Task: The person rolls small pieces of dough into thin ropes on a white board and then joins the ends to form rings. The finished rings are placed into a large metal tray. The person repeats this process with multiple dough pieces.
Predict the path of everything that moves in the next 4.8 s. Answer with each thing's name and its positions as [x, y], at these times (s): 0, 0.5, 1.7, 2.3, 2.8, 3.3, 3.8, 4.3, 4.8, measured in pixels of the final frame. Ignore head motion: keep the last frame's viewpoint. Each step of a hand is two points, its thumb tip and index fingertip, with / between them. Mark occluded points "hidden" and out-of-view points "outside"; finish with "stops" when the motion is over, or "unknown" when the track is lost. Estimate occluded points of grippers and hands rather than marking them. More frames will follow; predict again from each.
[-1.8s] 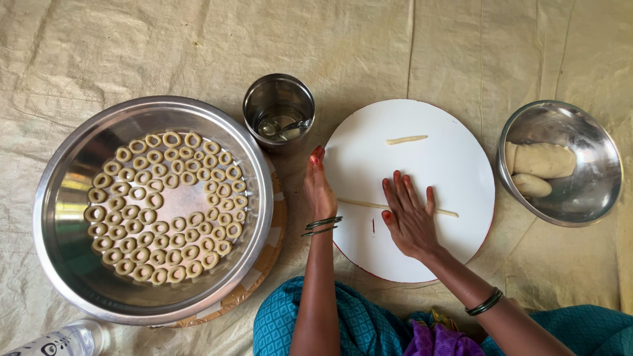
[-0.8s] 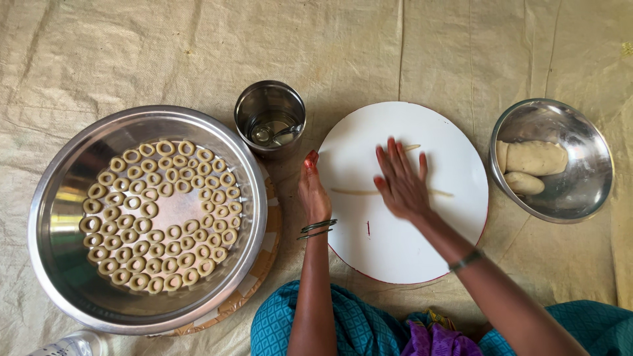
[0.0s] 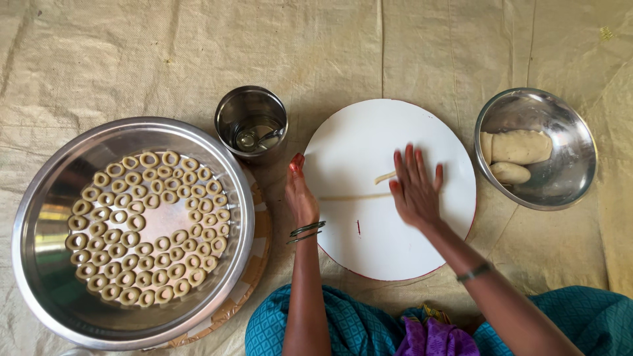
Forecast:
long thin dough rope: [380, 196] [380, 184] [381, 161] [386, 189] [386, 173] [386, 188] [382, 182] [383, 193] [381, 181]
short dough strip: [394, 175] [396, 170] [389, 130] [389, 130] [390, 137] [399, 155] [401, 133] [397, 152] [397, 152]
right hand: [391, 180]/[399, 150] [394, 171]/[394, 169] [395, 123]/[410, 96] [412, 172]/[422, 145] [372, 156]/[381, 127] [373, 190]/[383, 160] [396, 138]/[391, 132] [343, 177]/[344, 146] [338, 146]/[343, 115]

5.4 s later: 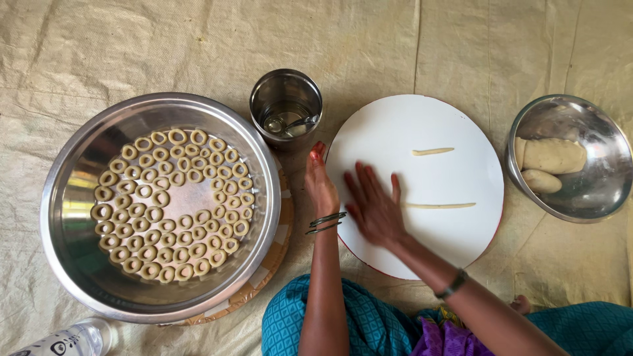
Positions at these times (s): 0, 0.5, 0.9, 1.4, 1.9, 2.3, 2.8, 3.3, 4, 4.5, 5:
long thin dough rope: [410, 206] [409, 194] [403, 185] [404, 215] [406, 194] [408, 185] [408, 197] [408, 197] [409, 181] [417, 199] [421, 201]
short dough strip: [432, 151] [432, 151] [432, 151] [432, 151] [432, 151] [432, 151] [436, 150] [432, 120] stops
right hand: [348, 202]/[350, 169] [347, 192]/[346, 161] [336, 162]/[343, 132] [337, 219]/[335, 188] [380, 186]/[383, 155] [380, 167]/[383, 134] [414, 175]/[413, 152] [422, 143]/[423, 119] [425, 132]/[432, 106] [438, 164]/[446, 135] [384, 201]/[385, 171]

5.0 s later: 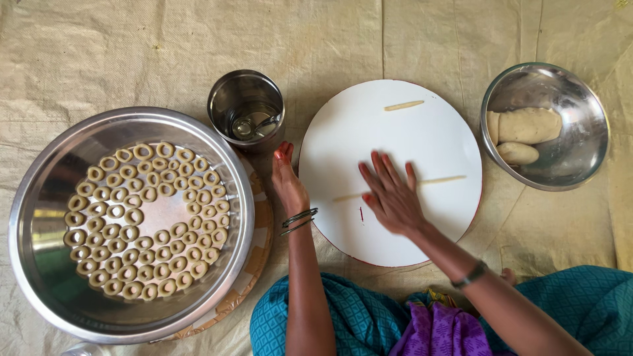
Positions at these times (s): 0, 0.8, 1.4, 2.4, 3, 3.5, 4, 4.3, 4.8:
long thin dough rope: [400, 187] [398, 187] [391, 169] [390, 186] stops
left hand: [276, 153]/[284, 145] [282, 152]/[291, 144] [280, 152]/[288, 141] [292, 163]/[294, 156] [331, 268]/[319, 248] outside outside outside outside
right hand: [362, 192]/[360, 161] [356, 195]/[354, 163] [324, 170]/[321, 138] [436, 287]/[443, 255] outside outside outside outside outside

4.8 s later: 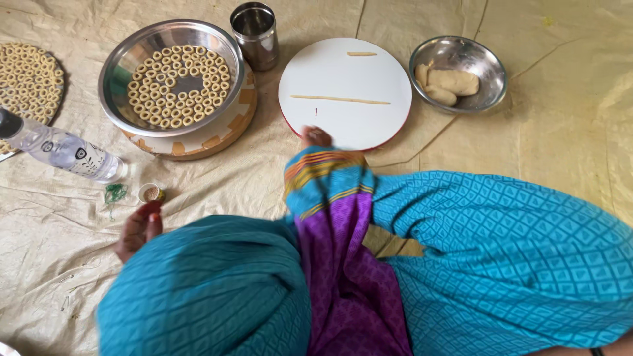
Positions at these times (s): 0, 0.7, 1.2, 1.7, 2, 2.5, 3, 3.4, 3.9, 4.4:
long thin dough rope: [340, 99] [340, 99] [340, 99] [340, 99] [339, 98] [342, 94] [344, 117] [343, 91] [341, 100] [344, 107]
left hand: [155, 212]/[150, 202] [254, 97]/[253, 84] outside [267, 37]/[273, 32] [260, 26]/[270, 21] [254, 27]/[263, 22] [259, 26]/[264, 20] stops
right hand: outside [607, 190]/[591, 182] [464, 124]/[449, 121] [360, 120]/[359, 118] [319, 106]/[325, 88] [295, 74]/[302, 56] [298, 124]/[304, 103] [293, 70]/[296, 54] [289, 94]/[292, 70] [330, 107]/[334, 88]

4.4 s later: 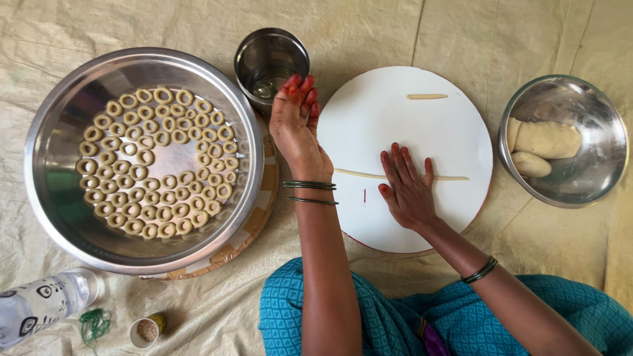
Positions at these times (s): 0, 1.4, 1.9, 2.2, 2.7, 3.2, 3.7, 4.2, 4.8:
long thin dough rope: [399, 177] [399, 182] [402, 154] [399, 184] [400, 155] [398, 151] [397, 166] [398, 175] [397, 165]
left hand: [294, 92]/[299, 78] [312, 95]/[318, 82] [313, 94]/[319, 82] [318, 95]/[324, 82] [316, 91]/[322, 82] [317, 90]/[322, 80] [318, 92]/[324, 81] [313, 89]/[319, 79] [308, 90]/[313, 78]
right hand: [381, 180]/[385, 149] [430, 176]/[435, 149] [428, 128]/[440, 101] [426, 175]/[435, 147] [410, 143]/[418, 115] [391, 128]/[403, 101] [367, 166]/[380, 138] [343, 201]/[352, 165] [343, 183]/[344, 148]

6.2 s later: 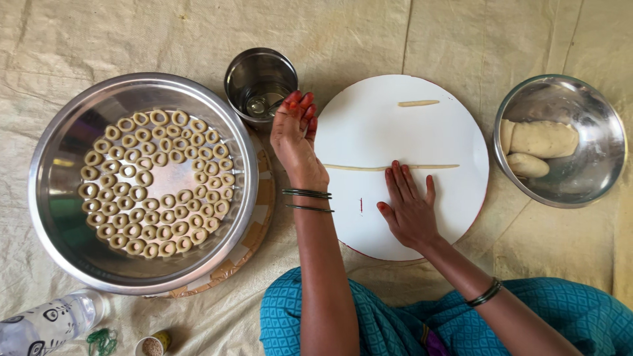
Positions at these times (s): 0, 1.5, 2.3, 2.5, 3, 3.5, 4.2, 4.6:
long thin dough rope: [391, 168] [403, 163] [409, 157] [412, 155] [413, 151] [413, 149] [413, 157] [413, 154]
right hand: [380, 197]/[390, 165] [421, 184]/[433, 155] [442, 171]/[456, 146] [417, 176]/[429, 147] [416, 169]/[427, 141] [422, 165]/[433, 139] [439, 180]/[452, 151] [439, 170]/[451, 144]

